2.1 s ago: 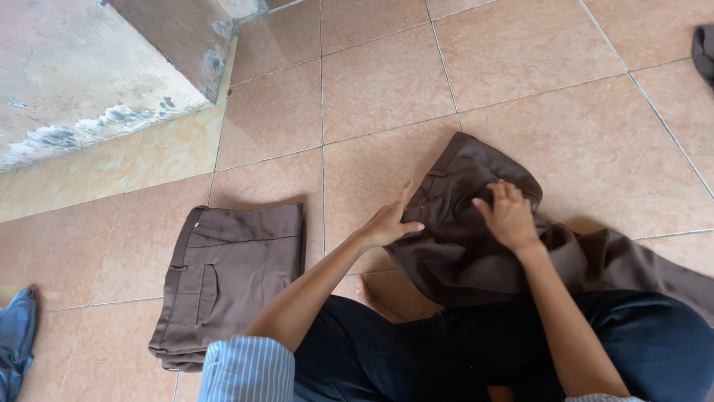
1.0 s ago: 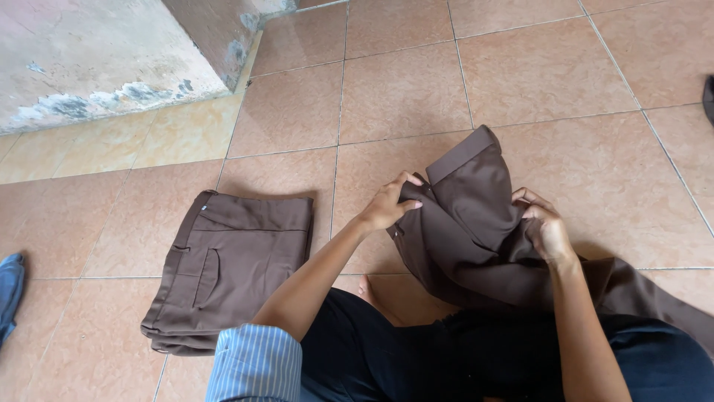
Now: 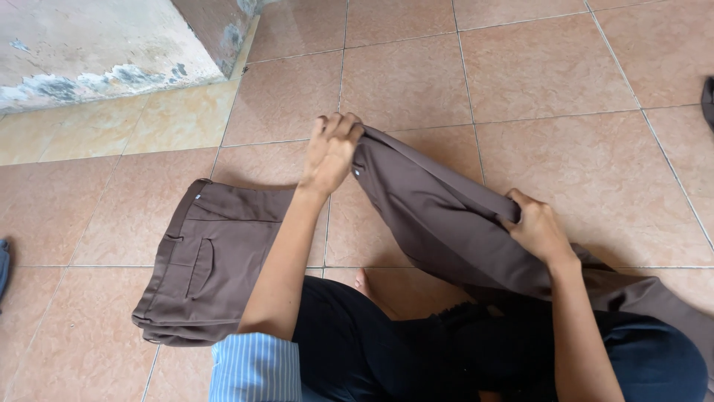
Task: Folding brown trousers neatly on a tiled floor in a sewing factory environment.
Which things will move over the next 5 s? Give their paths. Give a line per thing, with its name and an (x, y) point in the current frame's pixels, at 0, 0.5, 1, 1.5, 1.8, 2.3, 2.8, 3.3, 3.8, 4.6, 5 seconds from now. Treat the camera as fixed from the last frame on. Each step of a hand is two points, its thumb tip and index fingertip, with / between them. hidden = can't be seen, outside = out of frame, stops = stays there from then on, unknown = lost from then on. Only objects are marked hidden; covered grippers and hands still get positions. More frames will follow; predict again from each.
brown trousers: (469, 234) (454, 230) (455, 208) (490, 207) (492, 210) (477, 237) (469, 215) (452, 224) (483, 213) (477, 220) (482, 221)
left hand: (357, 140)/(363, 131) (297, 134)/(305, 122) (269, 141)/(278, 123) (311, 151)/(324, 143) (297, 153)/(313, 150) (281, 148)/(297, 143) (270, 153)/(282, 144) (263, 155)/(266, 136) (322, 163)/(328, 159) (345, 164)/(339, 162) (355, 191)/(347, 169)
right hand: (506, 223)/(506, 200) (514, 239)/(513, 231) (556, 208)/(555, 206) (575, 254)/(581, 243) (529, 211)/(540, 192) (520, 232)/(517, 216) (593, 232)/(599, 226) (531, 251)/(532, 244) (626, 238)/(663, 222) (506, 199)/(506, 202) (524, 190)/(527, 190)

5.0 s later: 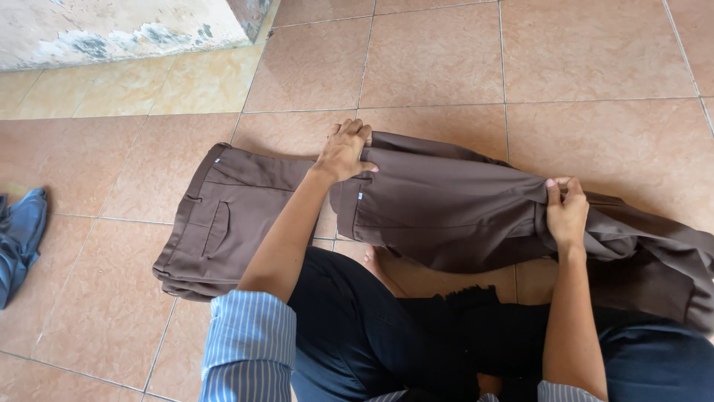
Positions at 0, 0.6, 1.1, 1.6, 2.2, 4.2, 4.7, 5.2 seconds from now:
brown trousers: (502, 212) (520, 220) (523, 218) (503, 209) (474, 181) (552, 53) (487, 194) (504, 191)
left hand: (372, 170)/(366, 146) (426, 185)/(416, 177) (423, 210)/(420, 186) (402, 122)/(408, 124) (284, 91)/(295, 75) (308, 83)/(315, 66) (326, 232)/(330, 213) (475, 186)/(483, 164)
right hand: (551, 183)/(554, 185) (421, 216)/(440, 178) (439, 197)/(440, 206) (515, 204)/(521, 188) (557, 208)/(561, 214) unknown

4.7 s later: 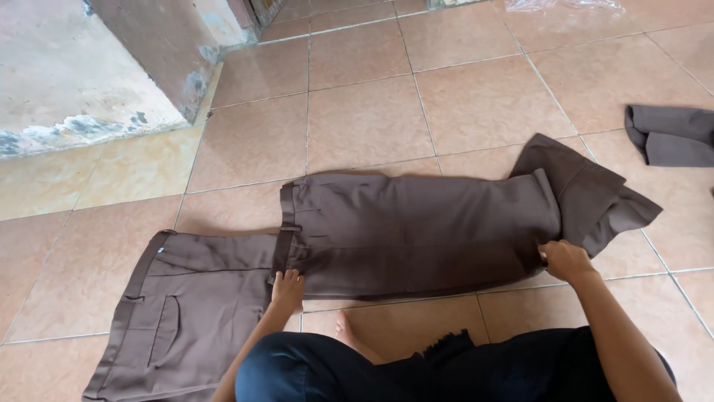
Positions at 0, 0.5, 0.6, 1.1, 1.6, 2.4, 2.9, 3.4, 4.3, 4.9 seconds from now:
brown trousers: (446, 234) (456, 232) (465, 212) (450, 214) (483, 210) (510, 218) (470, 234) (480, 236) (500, 220) (495, 225)
left hand: (299, 300)/(300, 280) (433, 231)/(436, 210) (472, 250)/(468, 222) (489, 272)/(480, 243) (485, 276)/(482, 243) (476, 283)/(487, 246) (493, 277)/(494, 252) (497, 275)/(498, 256) (491, 271)/(476, 237) (495, 273)/(479, 238)
right hand: (545, 266)/(545, 252) (551, 224)/(560, 211) (574, 210)/(585, 204) (609, 180)/(610, 190) outside/(713, 189) outside outside outside (677, 227)/(705, 220) (625, 259)/(650, 244)

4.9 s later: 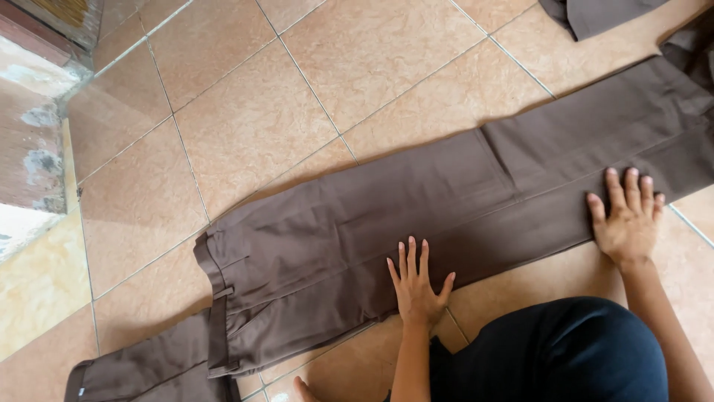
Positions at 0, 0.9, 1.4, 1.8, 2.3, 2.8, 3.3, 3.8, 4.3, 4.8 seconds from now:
left hand: (452, 272)/(423, 241) (280, 305)/(250, 314) (272, 290)/(251, 293) (375, 242)/(351, 218) (300, 233)/(263, 228) (397, 256)/(379, 223) (508, 294)/(486, 253) (507, 297)/(485, 258) (510, 296)/(491, 257) (508, 288)/(482, 251)
right hand: (580, 200)/(601, 171) (528, 238)/(535, 208) (536, 234)/(543, 205) (541, 239)/(548, 210) (545, 239)/(552, 209) (561, 240)/(576, 213) (564, 242)/(597, 217) (614, 210)/(617, 182) (519, 223)/(518, 194) (687, 163)/outside

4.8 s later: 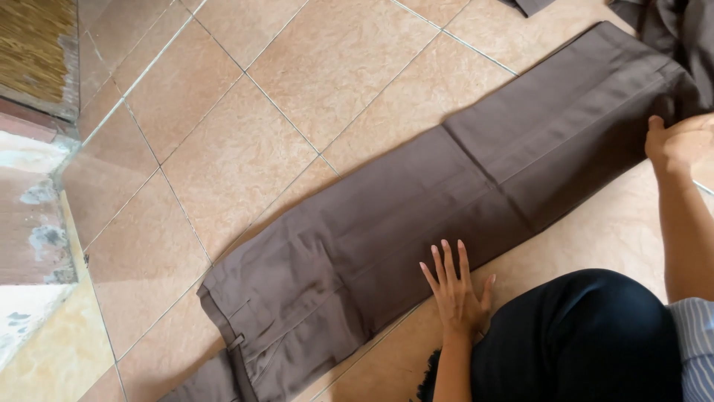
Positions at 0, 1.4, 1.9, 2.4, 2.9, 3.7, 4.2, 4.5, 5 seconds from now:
brown trousers: (430, 207) (380, 247) (443, 209) (386, 219) (392, 227) (480, 81) (483, 181) (492, 186) (485, 193)
left hand: (494, 276)/(461, 244) (498, 271)/(476, 245) (486, 269)/(467, 239) (486, 271)/(474, 254) (486, 265)/(476, 260) (485, 268)/(479, 253) (482, 272)/(471, 249) (476, 266)/(454, 245) (428, 228)/(423, 239)
right hand: (659, 114)/(706, 121) (483, 186)/(505, 174) (571, 99)/(579, 94) (359, 195)/(363, 196) (429, 188)/(444, 155) (482, 105)/(454, 55) (393, 257)/(379, 238) (433, 256)/(422, 251) (479, 209)/(469, 204)

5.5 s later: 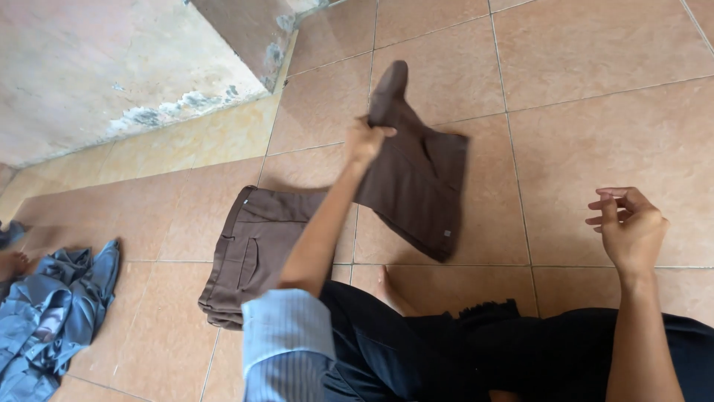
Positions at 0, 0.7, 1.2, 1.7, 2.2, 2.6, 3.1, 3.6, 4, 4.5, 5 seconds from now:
brown trousers: (413, 173) (155, 206) (34, 275) (182, 287) (291, 245) stops
brown trousers: hidden hidden hidden hidden hidden outside outside outside outside (583, 251) (566, 258)
left hand: (390, 133)/(380, 125) (114, 161)/(102, 157) (105, 234)/(116, 270) (256, 246)/(267, 249) (339, 223)/(348, 226) (344, 190)/(350, 180) (356, 222)/(358, 210) (357, 218)/(359, 207) (360, 218)/(362, 206) (380, 236)/(382, 223) (421, 270)/(423, 222)

